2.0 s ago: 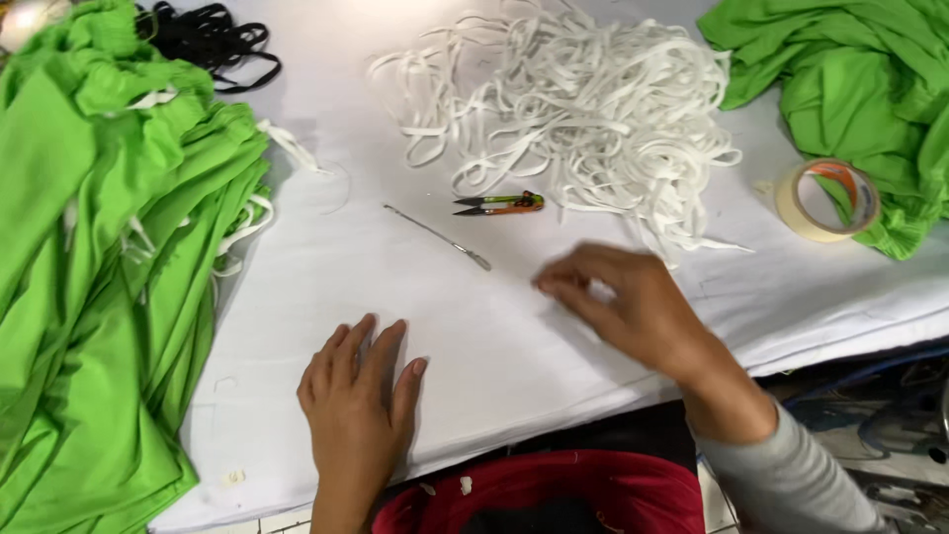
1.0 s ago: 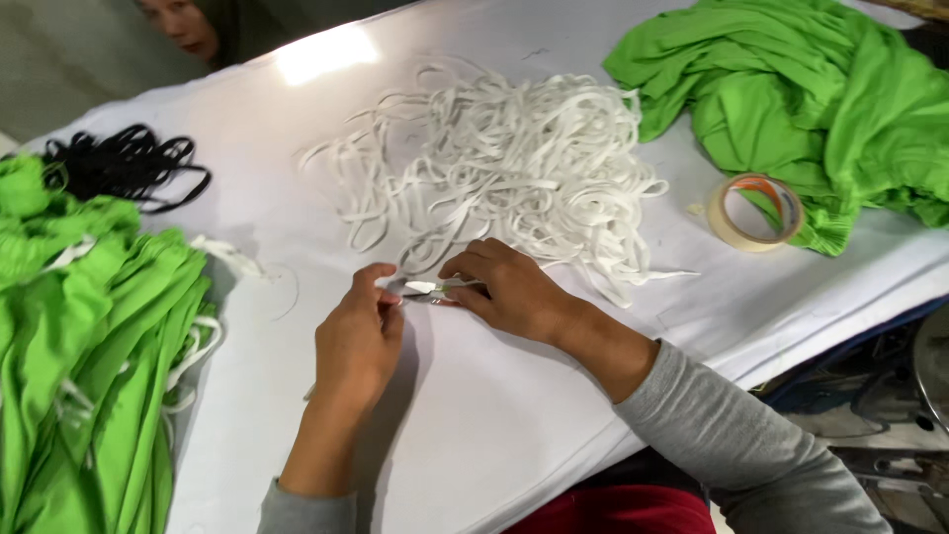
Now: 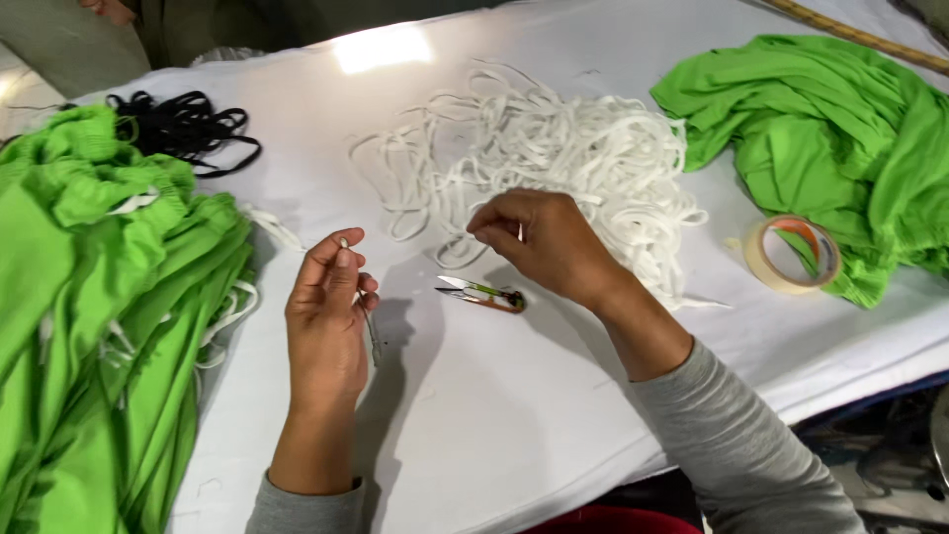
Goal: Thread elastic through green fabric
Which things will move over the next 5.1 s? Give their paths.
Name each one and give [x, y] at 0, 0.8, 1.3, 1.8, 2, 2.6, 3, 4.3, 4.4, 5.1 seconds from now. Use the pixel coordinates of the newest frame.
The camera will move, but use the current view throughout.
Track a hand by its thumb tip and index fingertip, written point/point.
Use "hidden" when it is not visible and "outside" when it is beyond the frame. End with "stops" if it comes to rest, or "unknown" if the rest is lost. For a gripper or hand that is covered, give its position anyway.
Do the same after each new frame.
metal threading needle: [365, 314] [341, 251] [361, 246] [376, 283] [391, 290] [424, 323] [437, 287] [452, 289] [451, 290] [538, 356]
white drawstring: hidden hidden [432, 165] [380, 237] [377, 262] [427, 274] [441, 301] [451, 291] [450, 294] [529, 293]
looped white drawstring: [400, 181] [410, 192] [414, 225] stops
left hand: [344, 256]/[358, 235] [337, 249]/[360, 237] [353, 249]/[375, 236] [341, 244]/[349, 225] [363, 250]/[364, 229] [410, 271]/[421, 258] [424, 285]/[448, 289] [443, 295]/[460, 318] [444, 295]/[463, 315] [538, 367]/[544, 371]
right hand: [482, 236]/[475, 231] [435, 247]/[431, 245] [423, 166]/[435, 173] [382, 225]/[378, 211] [386, 266]/[383, 263] [431, 289]/[430, 288] [438, 288]/[433, 267] [454, 284]/[445, 273] [453, 282]/[450, 278] [796, 289]/[803, 269]

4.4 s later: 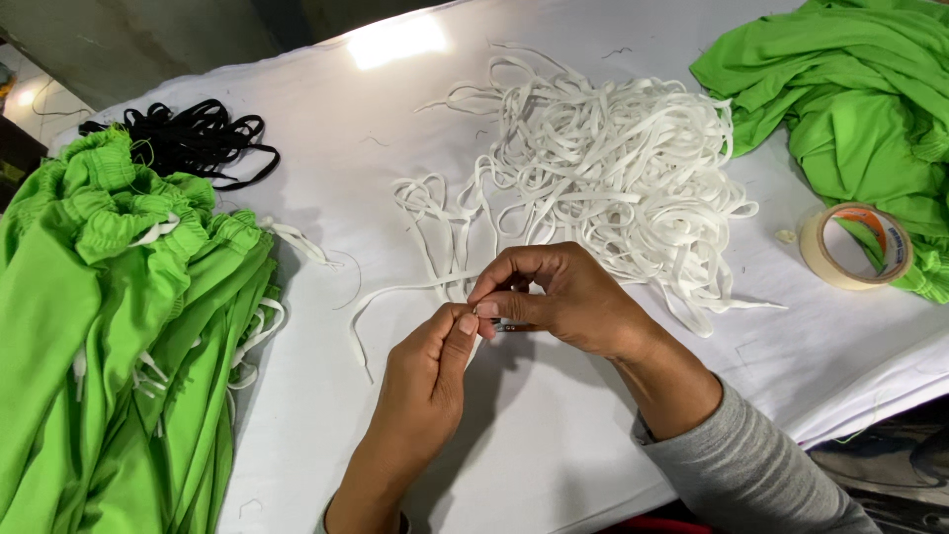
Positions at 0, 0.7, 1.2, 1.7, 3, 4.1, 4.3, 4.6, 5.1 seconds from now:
metal threading needle: [474, 310] [582, 377] [514, 324] [546, 334] [535, 338] [440, 436] [420, 457] [421, 462] [429, 462]
masking tape roll: [856, 246] [856, 246] [651, 333] [558, 408] [544, 409] [574, 401] [571, 397] [573, 412] [589, 425]
white drawstring: [474, 319] [558, 311] [552, 315] [528, 298] [525, 303] [538, 316] stops
left hand: [468, 322]/[489, 338] [571, 391]/[577, 391] [506, 340]/[522, 338] [536, 346]/[550, 355] [525, 342]/[545, 356] [536, 375]/[536, 377] [537, 389]/[533, 399] [542, 395]/[538, 397] [567, 404]/[554, 397]
right hand: [478, 306]/[474, 302] [860, 295]/[870, 273] [705, 392]/[705, 365] [678, 383]/[668, 359] [557, 428]/[553, 411] [581, 395]/[591, 369] [568, 387]/[583, 356] [566, 382]/[584, 357] [576, 383]/[578, 379]

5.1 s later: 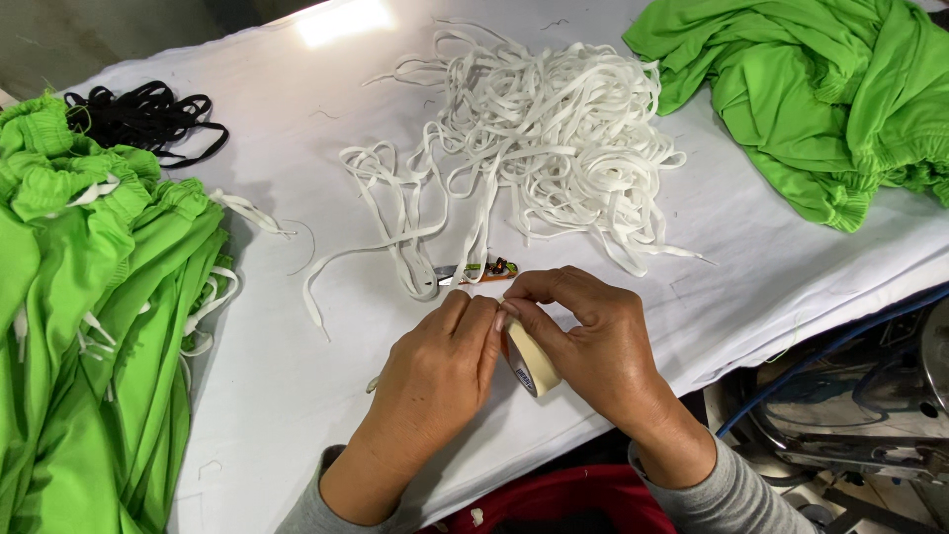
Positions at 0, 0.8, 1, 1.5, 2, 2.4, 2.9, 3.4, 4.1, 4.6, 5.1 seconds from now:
metal threading needle: [372, 386] hidden hidden hidden [320, 369] [436, 353] [400, 323] [403, 317] [398, 325] [381, 336] [388, 324]
green and orange thread snips: [476, 273] [476, 273] [476, 273] [476, 273] [476, 273] [476, 273] [476, 273] [475, 269] [530, 313] [510, 316] [503, 355]
masking tape roll: [531, 353] [513, 354] [496, 342] [461, 335] [485, 338] [499, 369] [463, 332] [461, 343] [466, 348] [462, 354] [463, 344]
white drawstring: [474, 249] [466, 258] [466, 255] [446, 271] [447, 259] [458, 253] [451, 244] [457, 245] [460, 257] [438, 265] [451, 255]
left hand: [502, 323]/[491, 321] [479, 326]/[465, 368] [473, 328]/[456, 373] [446, 339]/[444, 385] [469, 337]/[460, 332] [487, 353]/[481, 338] [447, 317]/[448, 302] [444, 317]/[440, 309] [447, 330]/[447, 320] [447, 332]/[446, 328] [442, 316]/[444, 305]
right hand: [509, 303]/[510, 299] [497, 327]/[490, 319] [492, 331]/[488, 327] [490, 339]/[469, 327] [500, 321]/[487, 314] [512, 331]/[507, 333] [493, 348]/[491, 315] [510, 278]/[489, 253] [508, 334]/[505, 323] [485, 337]/[486, 333] [472, 380]/[479, 371]

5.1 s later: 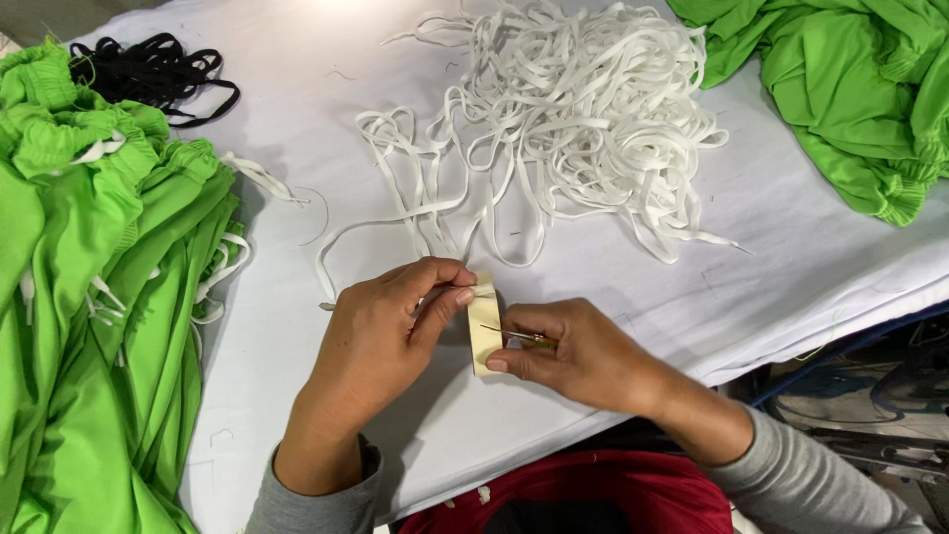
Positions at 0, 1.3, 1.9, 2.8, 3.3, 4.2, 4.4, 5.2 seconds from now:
metal threading needle: [408, 300] [450, 285] [471, 305] [541, 322] [131, 265] [542, 366] [726, 357] outside
green and orange thread snips: [526, 338] [736, 175] [744, 224] stops
masking tape roll: [485, 325] [763, 151] [764, 163] stops
white drawstring: [477, 230] [481, 220] [466, 234] [537, 309] [485, 262] [609, 291] [711, 289] [830, 309]
left hand: [466, 294]/[467, 283] [480, 287]/[483, 282] [497, 302]/[499, 296] [538, 319]/[541, 311] outside [505, 359]/[503, 366] [529, 369]/[529, 348] outside
right hand: [493, 362]/[500, 353] [728, 191]/[752, 183] [512, 312]/[507, 285] [559, 303]/[522, 272] [873, 233]/[863, 208] [583, 377]/[543, 373] [723, 388]/[685, 360] outside

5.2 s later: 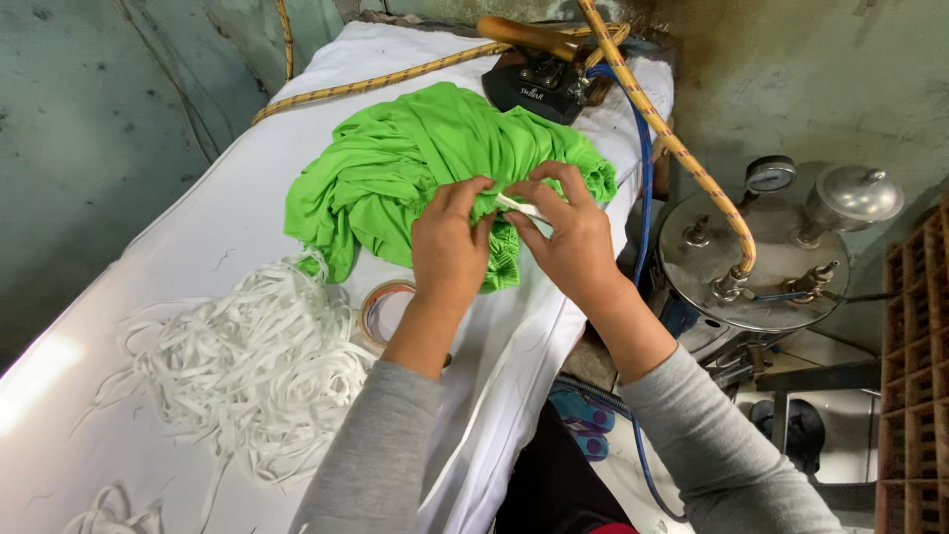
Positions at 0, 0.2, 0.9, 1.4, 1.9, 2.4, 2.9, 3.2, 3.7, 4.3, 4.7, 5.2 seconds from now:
metal threading needle: [534, 215] [569, 189] [472, 182] [285, 365] outside outside outside [66, 419] outside [117, 512] [200, 442] [279, 375]
white drawstring: [472, 423] [470, 430] [441, 417] [344, 443] [371, 506] outside outside outside outside outside outside [390, 524]
green shorts with elastic waistband: [489, 185] [471, 179] [167, 309] outside outside outside outside outside outside outside outside outside
left hand: [483, 219]/[482, 175] [411, 219]/[422, 170] outside outside outside outside outside outside outside outside outside outside
right hand: [517, 211]/[516, 179] [550, 194]/[546, 171] [399, 149]/[414, 141] [278, 394]/[262, 397] outside outside [45, 470]/[62, 465] [76, 463]/[60, 451] outside outside/[64, 397] unknown

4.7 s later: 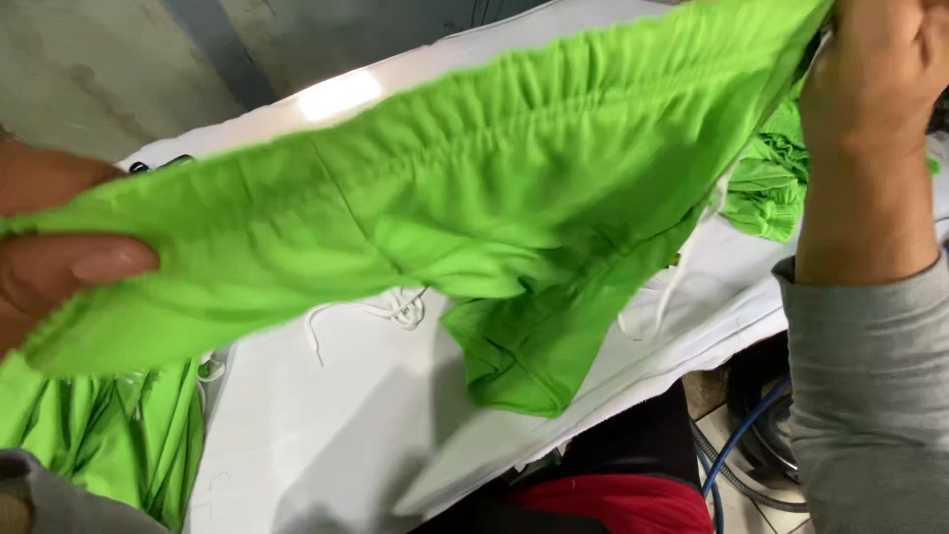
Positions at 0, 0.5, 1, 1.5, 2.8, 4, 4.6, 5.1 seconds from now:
metal threading needle: [587, 156] [639, 154] [549, 201] [467, 243] [427, 262] [412, 268] [405, 273] hidden
white drawstring: [639, 321] [636, 317] [640, 259] [580, 238] [555, 214] [549, 219] [550, 222] [533, 230]
green shorts with elastic waistband: [474, 208] [466, 297] [470, 313] [453, 310] [444, 302] [443, 306] [439, 308] [436, 311]
left hand: [171, 251]/[194, 246] [355, 269]/[360, 257] [404, 285]/[419, 276] [405, 279]/[401, 271] [388, 281]/[393, 273] [385, 282]/[391, 274] [379, 274]/[395, 276] [397, 289]/[404, 286]

